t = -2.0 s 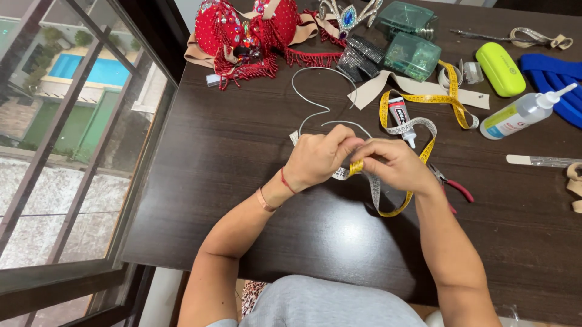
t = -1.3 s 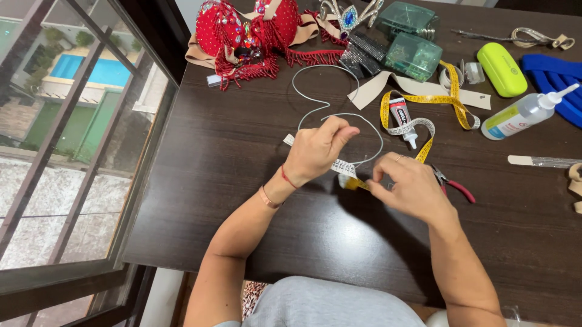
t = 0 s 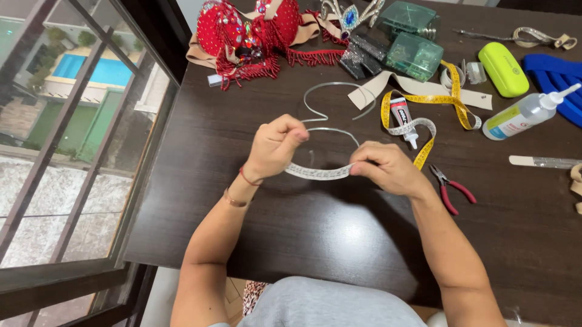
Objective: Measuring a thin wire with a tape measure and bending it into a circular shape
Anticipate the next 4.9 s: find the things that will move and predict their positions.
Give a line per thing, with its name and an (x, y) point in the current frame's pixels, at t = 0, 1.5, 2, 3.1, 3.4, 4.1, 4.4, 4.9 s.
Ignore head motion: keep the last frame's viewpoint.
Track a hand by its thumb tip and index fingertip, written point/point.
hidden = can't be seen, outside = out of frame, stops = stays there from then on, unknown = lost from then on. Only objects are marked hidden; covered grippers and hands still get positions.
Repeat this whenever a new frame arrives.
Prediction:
thin silver wire: (326, 119) (368, 132) (376, 130) (383, 134) (388, 129) (389, 124) (389, 123) (367, 127)
yellow and white tape measure: (427, 145) (399, 147) (398, 151) (401, 151) (402, 149) (404, 150) (404, 149) (414, 147)
left hand: (306, 130)/(307, 136) (271, 104)/(278, 118) (329, 104)/(311, 112) (319, 102)/(313, 111) (325, 103)/(318, 112) (324, 101)/(320, 110) (322, 99)/(317, 110) (332, 121)/(333, 125)
right hand: (349, 168)/(348, 168) (320, 133)/(320, 140) (318, 135)/(320, 141) (339, 141)/(338, 136) (338, 137)/(336, 135) (335, 132)/(334, 131) (339, 129)/(339, 126) (343, 158)/(339, 154)

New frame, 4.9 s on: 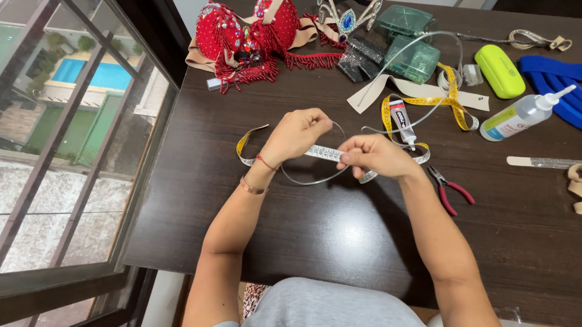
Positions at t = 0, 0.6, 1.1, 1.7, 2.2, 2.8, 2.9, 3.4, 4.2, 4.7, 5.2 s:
thin silver wire: (364, 128) (317, 72) (305, 48) (315, 61) (329, 85) (346, 107) (348, 107) (341, 107) (343, 113) (342, 114) (345, 119)
yellow and white tape measure: (411, 147) (417, 145) (417, 155) stops
left hand: (329, 122)/(331, 127) (274, 87)/(281, 88) (258, 74)/(263, 76) (263, 78)/(271, 79) (282, 90)/(287, 94) (301, 103)/(308, 107) (301, 104)/(308, 109) (343, 133)/(327, 123) (344, 122)/(346, 113) (345, 125)/(348, 112) (345, 124)/(355, 118)
right hand: (340, 159)/(337, 155) (375, 164)/(374, 152) (247, 182)/(243, 171) (274, 168)/(271, 161) (367, 117)/(367, 113) (361, 109)/(364, 104) (360, 108)/(365, 107) (354, 114)/(354, 114) (353, 124)/(352, 119) (352, 126)/(351, 121) (353, 127)/(351, 125)

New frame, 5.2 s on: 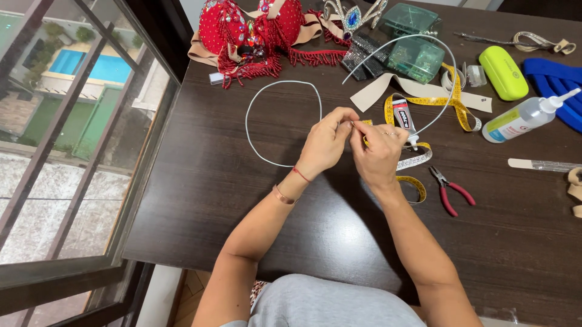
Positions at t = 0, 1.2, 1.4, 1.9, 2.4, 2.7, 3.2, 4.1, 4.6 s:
thin silver wire: (349, 118) (320, 131) (327, 133) (331, 133) (325, 132) (332, 124) (334, 114) (350, 122) (335, 118)
left hand: (349, 123)/(359, 117) (318, 136)/(324, 138) (324, 138)/(334, 139) (346, 128)/(354, 112) (382, 157)/(372, 147) (362, 149)/(342, 139) (357, 152)/(351, 136) (334, 156)/(315, 152) (331, 149)/(313, 147)
right hand: (357, 126)/(355, 124) (373, 182)/(369, 181) (372, 178)/(366, 184) (359, 177)/(362, 190) (359, 174)/(372, 192) (372, 181)/(377, 193) (342, 184)/(346, 191) (350, 188)/(355, 195) (310, 167)/(327, 175)

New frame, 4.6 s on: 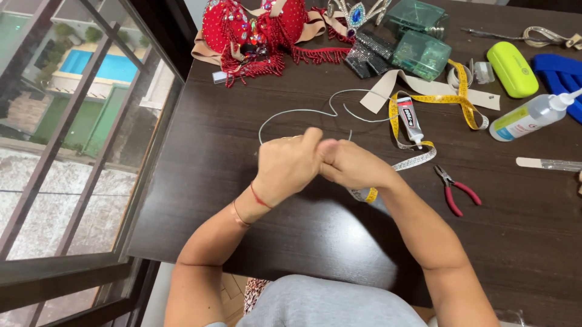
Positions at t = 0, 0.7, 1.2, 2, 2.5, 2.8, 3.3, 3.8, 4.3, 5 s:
thin silver wire: (336, 115) (342, 121) (358, 127) (367, 155) (366, 156) (365, 157) (351, 113) (354, 101) (362, 102) (367, 105)
yellow and white tape measure: (422, 159) (389, 164) (396, 170) (401, 162) (403, 165) (405, 166) (404, 169) stops
red-handled pliers: (454, 187) (454, 187) (454, 187) (454, 187) (454, 187) (454, 187) (454, 187) (452, 179) (417, 163) (358, 157)
left hand: (331, 146)/(313, 145) (274, 119)/(260, 123) (286, 114)/(275, 120) (321, 169)/(318, 169) (327, 181)/(326, 180) (330, 179)/(327, 180) (319, 155)/(321, 161) (332, 148)/(333, 155) (342, 149)/(345, 153) (345, 150)/(346, 153)
right hand: (310, 165)/(328, 173) (323, 141)/(330, 153) (342, 145)/(346, 157) (330, 172)/(332, 178) (331, 178)/(337, 183) (334, 180)/(335, 181) (408, 212)/(412, 202) (449, 187)/(458, 176) (417, 167)/(419, 157) (355, 163)/(356, 156)

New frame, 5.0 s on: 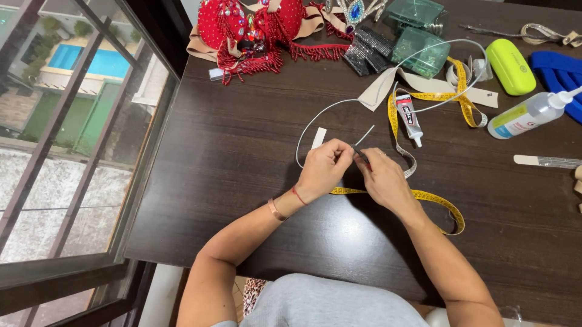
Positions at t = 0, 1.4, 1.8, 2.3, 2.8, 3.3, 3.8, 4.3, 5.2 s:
thin silver wire: (371, 105) (380, 90) (373, 104) (374, 106) (390, 118) (383, 109) (378, 111) stops
red-handled pliers: (362, 158) (406, 160) (447, 161) (446, 161) (461, 172) stops
left hand: (349, 150)/(349, 154) (315, 115)/(319, 111) (311, 105)/(317, 109) (310, 108)/(319, 113) (329, 130)/(337, 133) (329, 129)/(332, 143) (327, 135)/(329, 150) (327, 131)/(324, 151) (334, 138)/(332, 159)
right hand: (357, 163)/(358, 156) (396, 166)/(397, 153) (443, 165)/(448, 148) (444, 164)/(449, 148) (350, 142)/(357, 123) (339, 132)/(346, 131) (337, 134)/(342, 132) (343, 134)/(353, 140) (346, 137)/(357, 146)

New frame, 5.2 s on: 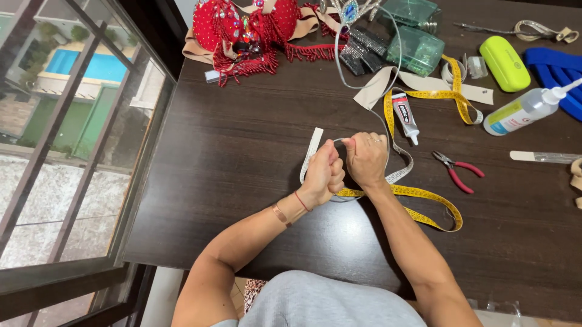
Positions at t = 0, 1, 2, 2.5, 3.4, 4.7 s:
thin silver wire: (372, 111) (366, 108) (352, 124) (350, 127) (346, 132) (378, 134)
left hand: (330, 140)/(329, 162) (315, 111)/(296, 127) (312, 77)/(304, 72) (331, 112)/(335, 112) (336, 151)/(339, 154) (300, 103)/(309, 99)
right hand: (342, 139)/(354, 148) (373, 130)/(391, 116) (356, 135)/(352, 134) (354, 136)/(348, 137) (350, 139)/(345, 142) (363, 102)/(349, 123)

